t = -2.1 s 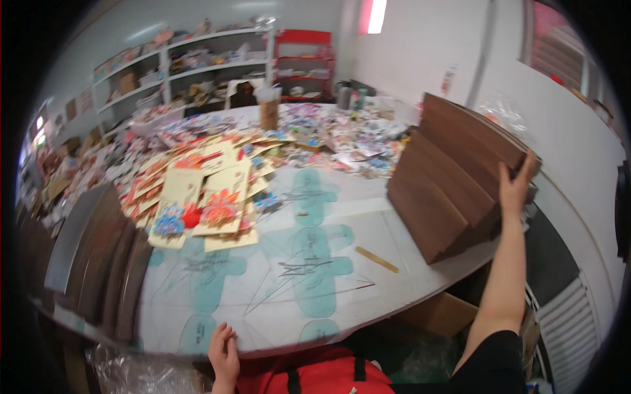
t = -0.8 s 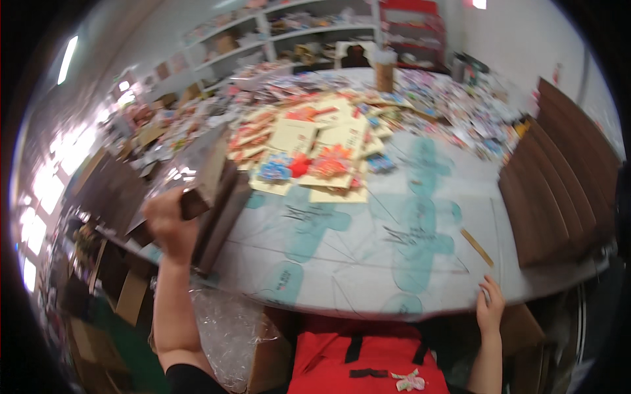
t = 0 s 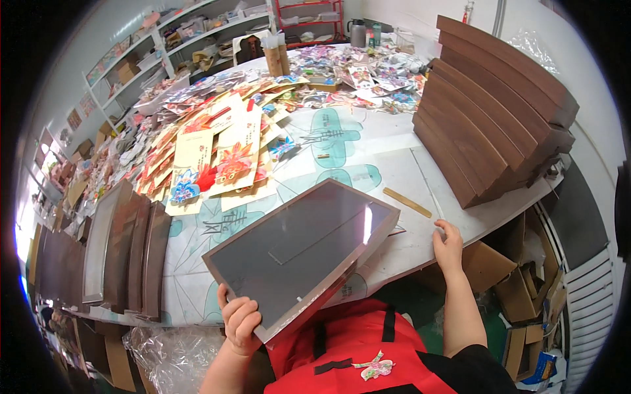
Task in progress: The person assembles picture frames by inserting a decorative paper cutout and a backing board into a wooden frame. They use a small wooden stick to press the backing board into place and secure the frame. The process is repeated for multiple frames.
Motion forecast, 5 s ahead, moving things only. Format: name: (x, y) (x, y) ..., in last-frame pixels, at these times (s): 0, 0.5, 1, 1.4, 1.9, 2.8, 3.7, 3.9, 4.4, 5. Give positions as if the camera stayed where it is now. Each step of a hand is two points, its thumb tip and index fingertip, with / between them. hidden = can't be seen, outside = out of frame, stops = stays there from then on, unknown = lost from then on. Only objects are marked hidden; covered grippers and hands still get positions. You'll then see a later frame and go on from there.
brown wooden picture frame: (301, 253) (292, 251) (284, 252) (280, 255) (276, 255) (281, 253) (281, 252) (281, 254) (285, 252) (290, 249)
black backing board with stand: (301, 251) (290, 251) (278, 253) (274, 256) (270, 257) (275, 254) (277, 253) (277, 255) (281, 251) (287, 247)
clear plastic wrap: (301, 253) (291, 251) (282, 252) (278, 255) (274, 256) (278, 254) (280, 255) (278, 257) (284, 254) (292, 251)
long thin metal blade: (427, 185) (426, 184) (431, 182) (391, 228) (342, 242) (429, 222) (408, 189) stops
left hand: (264, 313)/(255, 316) (243, 305)/(235, 284) (270, 306)/(263, 288) (285, 309)/(262, 284) (286, 308)/(260, 282) (285, 308)/(260, 283) (299, 305)/(294, 285) (311, 300)/(307, 281) (321, 290)/(304, 258) (329, 286)/(313, 255)
right hand: (436, 232)/(437, 223) (444, 214)/(448, 215) (452, 200)/(455, 205) (356, 233)/(348, 242) (289, 294)/(287, 297) (359, 251)/(359, 255) (331, 284)/(323, 274) (331, 280)/(321, 264) (342, 252)/(347, 223) (359, 240)/(360, 222)

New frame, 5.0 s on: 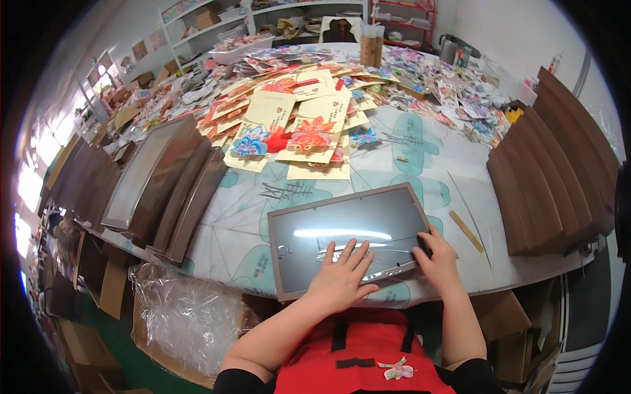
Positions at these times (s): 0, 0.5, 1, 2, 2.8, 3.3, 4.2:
brown wooden picture frame: (350, 239) (349, 238) (349, 236) (340, 261) (337, 261) (334, 245) (447, 162)
black backing board with stand: (350, 237) (347, 232) (349, 236) (340, 259) (337, 260) (338, 242) hidden
clear plastic wrap: (353, 242) (356, 239) (281, 228) (257, 278) (252, 306) (262, 306) (385, 257)
left hand: (375, 288)/(370, 252) (370, 265)/(370, 238) (248, 213)/(246, 206) (296, 304)/(295, 294) (279, 338)/(278, 335) (307, 309)/(293, 286) (405, 260)/(411, 226)
right hand: (415, 252)/(422, 235) (418, 242)/(422, 238) (417, 247)/(422, 231) (351, 310)/(350, 276) (345, 310)/(351, 272) (347, 311)/(358, 257) (458, 217)/(476, 195)

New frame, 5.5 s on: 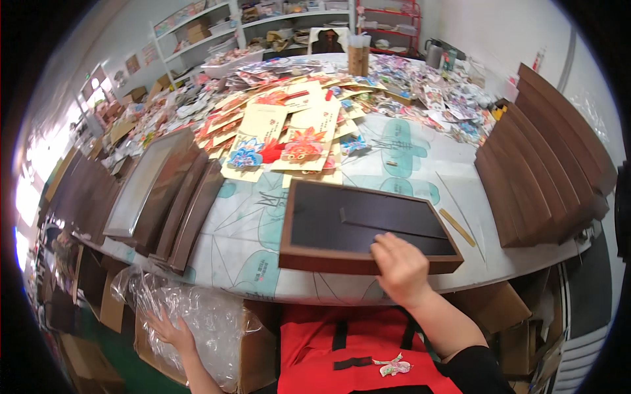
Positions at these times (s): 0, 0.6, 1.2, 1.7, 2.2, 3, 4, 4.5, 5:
brown wooden picture frame: (367, 227) (354, 236) (348, 237) (347, 232) (343, 233) (334, 242) (333, 240) (334, 239) (332, 234)
black backing board with stand: (367, 221) (354, 235) (348, 236) (346, 228) (343, 231) (334, 241) (332, 238) (334, 239) (332, 234)
clear plastic wrap: (148, 291) (188, 316) (188, 316) hidden hidden hidden hidden hidden hidden
small flat wooden stick: (457, 227) (457, 227) (393, 219) (324, 260) (321, 261) (383, 262) (374, 276) (291, 233) (276, 230)
left hand: (172, 321)/(156, 311) (292, 279)/(295, 265) (305, 277)/(302, 253) (314, 279)/(310, 256) (315, 278)/(312, 260) (322, 286)/(323, 262) (362, 294)/(360, 282) (266, 238)/(264, 228) (268, 241)/(267, 229)
right hand: (381, 262)/(378, 247) (405, 249)/(405, 240) (409, 225)/(409, 224) (329, 254)/(340, 252) (325, 251)/(335, 247) (387, 255)/(401, 255) (384, 275)/(394, 271) (309, 239)/(300, 230) (292, 237)/(285, 230)

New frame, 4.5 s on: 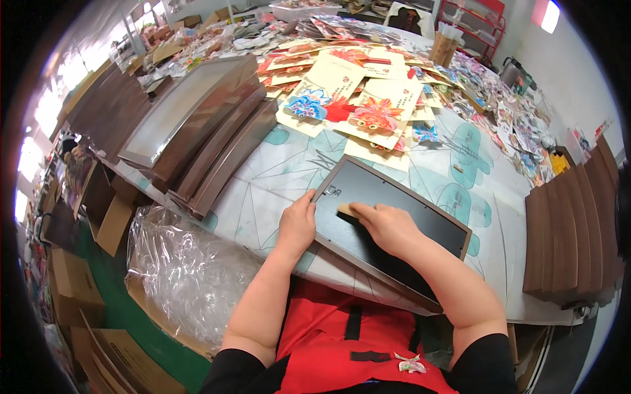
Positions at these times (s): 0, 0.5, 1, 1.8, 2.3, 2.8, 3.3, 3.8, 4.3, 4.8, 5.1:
brown wooden picture frame: (386, 229) (388, 223) (391, 227) (396, 234) (395, 237) (381, 234) (376, 238) (368, 232) (350, 222) stops
black backing board with stand: (386, 229) (388, 223) (391, 227) (394, 233) (395, 237) (381, 234) (376, 238) (368, 232) (350, 222) stops
small flat wooden stick: (347, 210) (329, 200) (374, 202) (403, 203) (428, 217) (488, 228) (448, 256) (439, 263) (394, 273) (392, 259) (421, 268)
left hand: (312, 204)/(312, 192) (315, 208)/(317, 194) (316, 221)/(315, 202) (315, 226)/(316, 207) (311, 228)/(315, 209) (301, 193)/(303, 179) (382, 318)/(395, 288) (352, 324)/(369, 298) (362, 304)/(367, 279) (365, 302)/(366, 278) (366, 302)/(369, 288)
right hand: (363, 221)/(355, 208) (344, 213)/(337, 202) (385, 222)/(381, 202) (406, 217)/(406, 204) (427, 234)/(431, 225) (480, 240)/(482, 232) (456, 259)/(456, 258) (445, 262)/(447, 267) (386, 269)/(401, 273) (373, 275)/(389, 273) (386, 289)/(396, 288)

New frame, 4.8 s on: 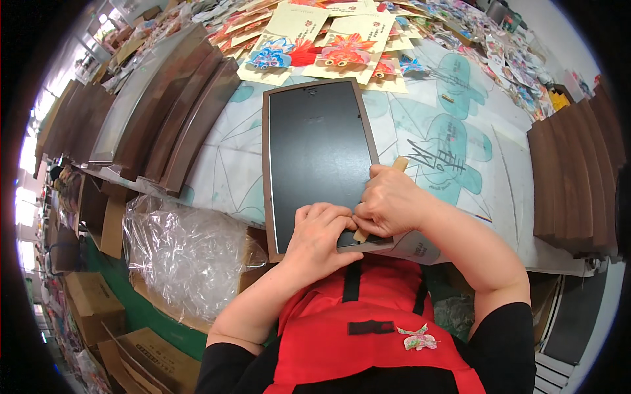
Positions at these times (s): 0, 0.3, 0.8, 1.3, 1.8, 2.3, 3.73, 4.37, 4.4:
brown wooden picture frame: (322, 164) (325, 164) (337, 170) (354, 182) (369, 190) (365, 188) (388, 183) stops
black backing board with stand: (322, 164) (325, 163) (331, 167) (352, 180) (362, 193) (356, 192) (367, 179) (232, 135) (231, 139)
small flat wooden stick: (380, 202) (414, 209) (488, 209) (502, 221) stops
left hand: (356, 254)/(352, 227) (356, 254)/(358, 237) (375, 260)/(379, 249) (310, 226)/(296, 212) (316, 199)/(304, 188) (317, 126)/(309, 123) (391, 189)/(386, 176) (197, 156)/(221, 133) (196, 159)/(218, 138)
right hand: (360, 222)/(380, 218) (376, 238)/(388, 235) (495, 209)/(496, 206) (402, 187)/(412, 190) (416, 188)/(426, 180) (408, 144)/(416, 156) (445, 194)/(443, 186) (431, 203)/(440, 185) (428, 204)/(440, 184)

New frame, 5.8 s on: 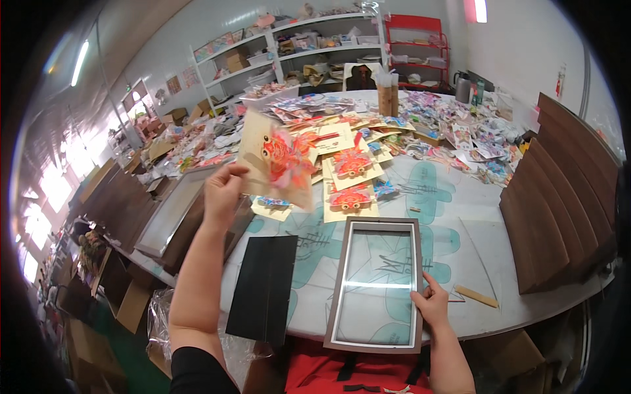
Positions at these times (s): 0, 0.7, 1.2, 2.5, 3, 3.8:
card with red paper goldfish: (276, 161) (258, 312) (319, 314) (357, 326) (355, 322) (360, 322)
left hand: (241, 179)/(247, 170) (164, 258)/(174, 248) (316, 349)/(296, 334) (347, 354)/(351, 352) (349, 358)/(352, 361) (348, 354)/(350, 348)
right hand: (413, 294)/(423, 274) (332, 335)/(323, 311) (360, 338)/(352, 327) (365, 352)/(359, 353) (363, 352)/(360, 349) (363, 352)/(361, 345)

